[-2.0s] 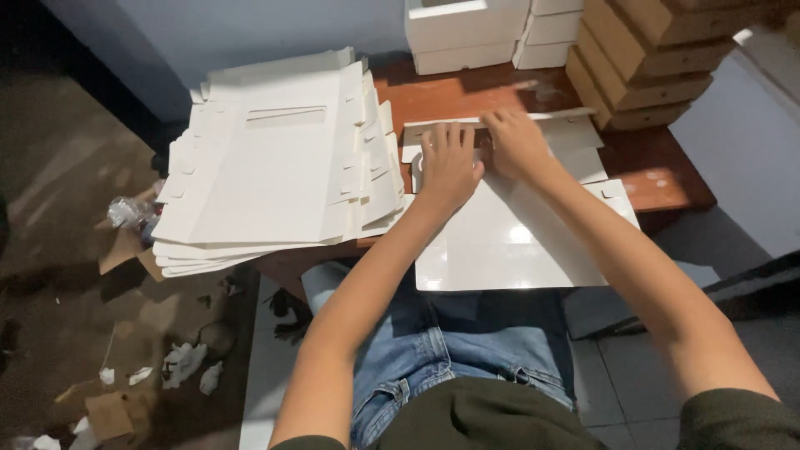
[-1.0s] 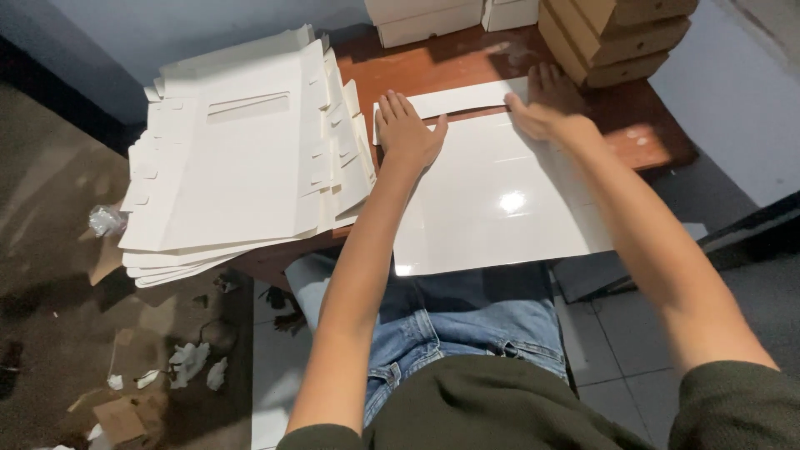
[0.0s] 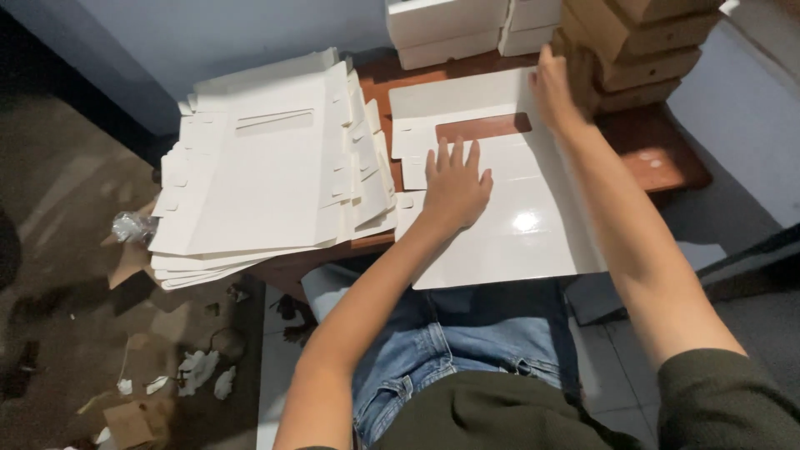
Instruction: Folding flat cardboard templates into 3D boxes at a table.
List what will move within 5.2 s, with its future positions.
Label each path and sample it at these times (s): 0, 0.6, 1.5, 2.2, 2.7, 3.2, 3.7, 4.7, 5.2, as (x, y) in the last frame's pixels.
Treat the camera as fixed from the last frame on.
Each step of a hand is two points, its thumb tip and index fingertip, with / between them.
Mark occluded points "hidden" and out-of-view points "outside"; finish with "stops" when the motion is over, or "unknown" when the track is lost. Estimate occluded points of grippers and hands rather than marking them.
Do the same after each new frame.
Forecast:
left hand: (487, 169)/(474, 141) (488, 169)/(473, 141) (486, 167)/(473, 142) (470, 153)/(466, 136) (407, 107)/(402, 61) (408, 106)/(411, 77) (451, 116)/(428, 92) (474, 119)/(447, 98) (500, 146)/(489, 116)
right hand: (535, 70)/(542, 60) (499, 111)/(514, 98) (487, 142)/(513, 112) (512, 104)/(532, 83) (512, 107)/(530, 86) (514, 107)/(531, 88) (514, 109)/(534, 88) (518, 111)/(537, 89) (526, 89)/(536, 74)

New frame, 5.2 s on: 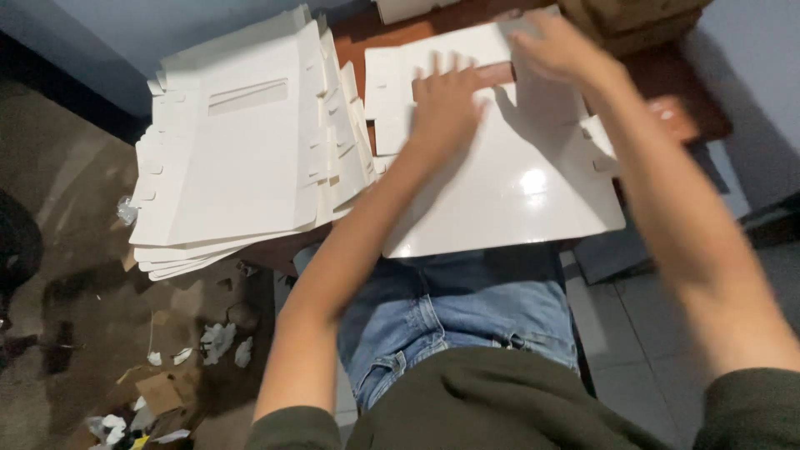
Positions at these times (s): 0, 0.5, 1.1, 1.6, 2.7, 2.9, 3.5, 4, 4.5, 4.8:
white cardboard box template with window: (485, 135) (480, 129) (472, 135) (481, 134) (481, 150) (479, 156) (476, 149) (468, 157) (453, 145) (452, 145)
left hand: (486, 107)/(474, 73) (520, 209)/(545, 195) (582, 208)/(569, 196) (583, 169)/(566, 180) (490, 251)/(530, 206) (495, 258)/(528, 216) (498, 260)/(521, 213) (533, 153)/(500, 164) (541, 7)/(533, 57) (513, 33)/(503, 55)
right hand: (514, 39)/(527, 19) (648, 155)/(650, 138) (592, 164)/(605, 136) (589, 175)/(598, 163) (580, 82)/(596, 76) (531, 52)/(536, 39) (509, 47)/(510, 35) (556, 59)/(555, 39) (524, 41)/(531, 42) (564, 64)/(562, 50)

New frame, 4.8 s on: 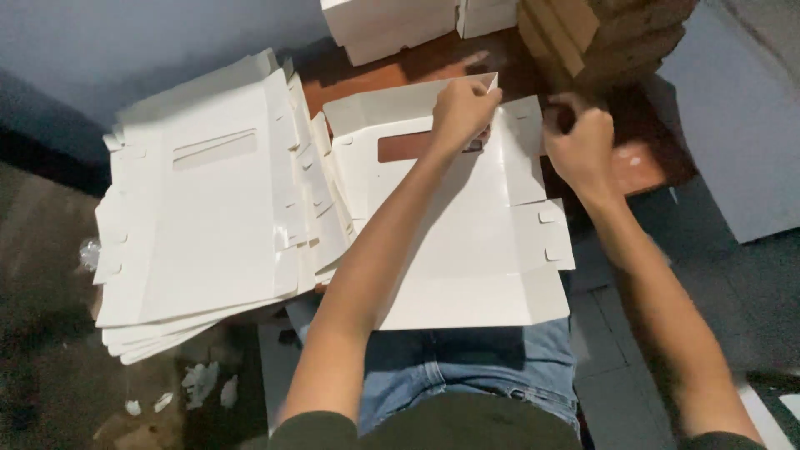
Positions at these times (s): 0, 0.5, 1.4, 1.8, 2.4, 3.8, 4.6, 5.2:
white cardboard box template with window: (440, 202) (438, 193) (482, 183) (464, 195) (448, 197) (463, 184) (432, 164) (429, 166)
left hand: (494, 94)/(486, 120) (504, 49)/(498, 65) (543, 116)/(535, 85) (533, 133)/(530, 97) (538, 145)/(535, 97) (349, 124)/(333, 88) (358, 93)/(363, 102) (369, 106)/(365, 119)
right hand: (545, 120)/(542, 106) (532, 79)/(540, 92) (533, 98)/(538, 104) (536, 110)/(539, 116) (540, 132)/(533, 107) (379, 84)/(370, 82) (381, 101)/(387, 96) (371, 106)/(369, 97)

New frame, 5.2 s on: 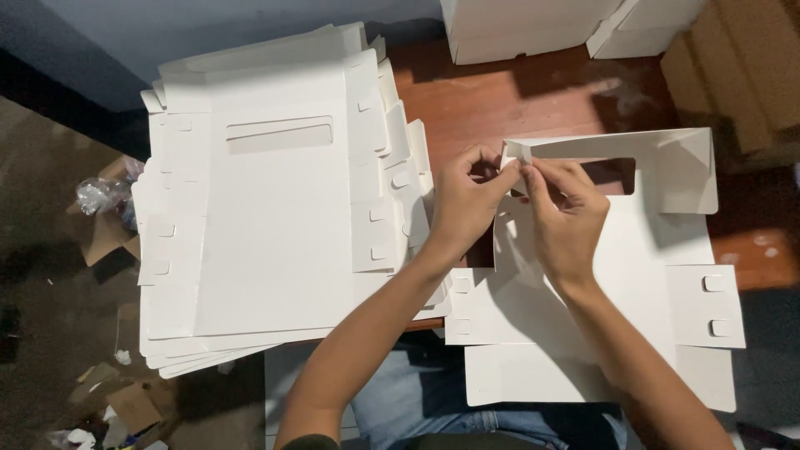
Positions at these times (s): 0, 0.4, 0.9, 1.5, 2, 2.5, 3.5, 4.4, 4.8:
white cardboard box template with window: (590, 265) (588, 262) (587, 260) (593, 259) (593, 263) (574, 262) (583, 260) (581, 266) (578, 264)
left hand: (518, 167)/(505, 179) (510, 163)/(502, 174) (509, 159)/(503, 174) (506, 154)/(498, 155) (511, 161)/(510, 144) (484, 151)/(479, 165) (571, 364)/(633, 336) (632, 390)/(658, 383) (640, 394)/(666, 379)
right hand: (524, 169)/(524, 158) (519, 171)/(522, 145) (513, 179)/(516, 145) (507, 180)/(519, 138) (514, 197)/(506, 137) (611, 248)/(605, 191) (718, 286)/(737, 254) (700, 334)/(730, 291) (690, 334)/(693, 308)

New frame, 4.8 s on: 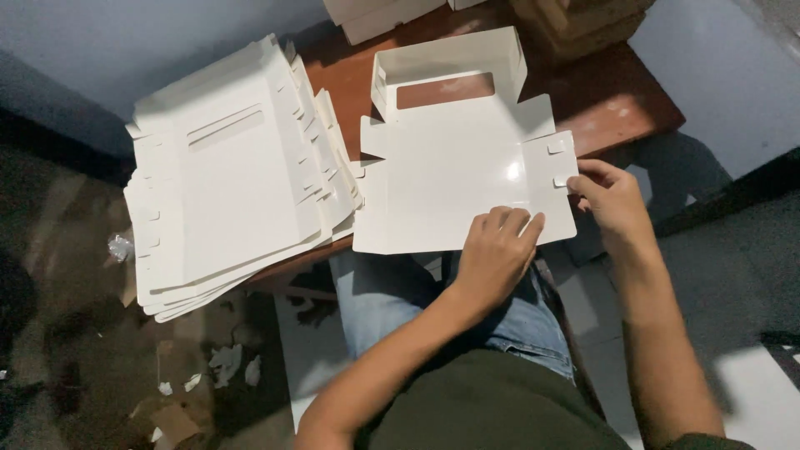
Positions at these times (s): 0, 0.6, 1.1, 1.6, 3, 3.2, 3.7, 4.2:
white cardboard box template with window: (456, 150) (465, 149) (495, 151) (490, 155) (445, 154) (447, 151) (440, 156) (447, 161)
left hand: (533, 243)/(541, 218) (558, 169)/(542, 182) (577, 191)/(562, 194) (579, 231)/(565, 209) (527, 110)/(522, 131) (514, 119)/(513, 127) (531, 137)/(520, 125) (542, 137)/(538, 122)
right hand: (568, 185)/(570, 166) (562, 173)/(561, 178) (557, 188)/(565, 198) (595, 141)/(595, 148) (535, 139)/(541, 128) (576, 134)/(587, 109) (550, 132)/(543, 132) (543, 121)/(541, 129)

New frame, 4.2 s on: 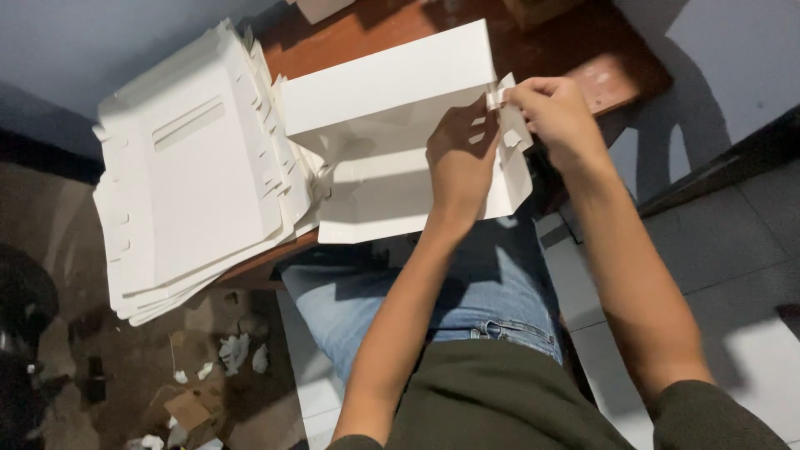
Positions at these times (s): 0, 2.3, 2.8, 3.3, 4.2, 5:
white cardboard box template with window: (402, 148) (429, 143) (426, 135) stops
right hand: (509, 96)/(507, 106) (524, 86)/(527, 87) (532, 84)/(534, 89) (536, 84)/(555, 93) (527, 77)/(546, 87) (517, 97)/(526, 122)

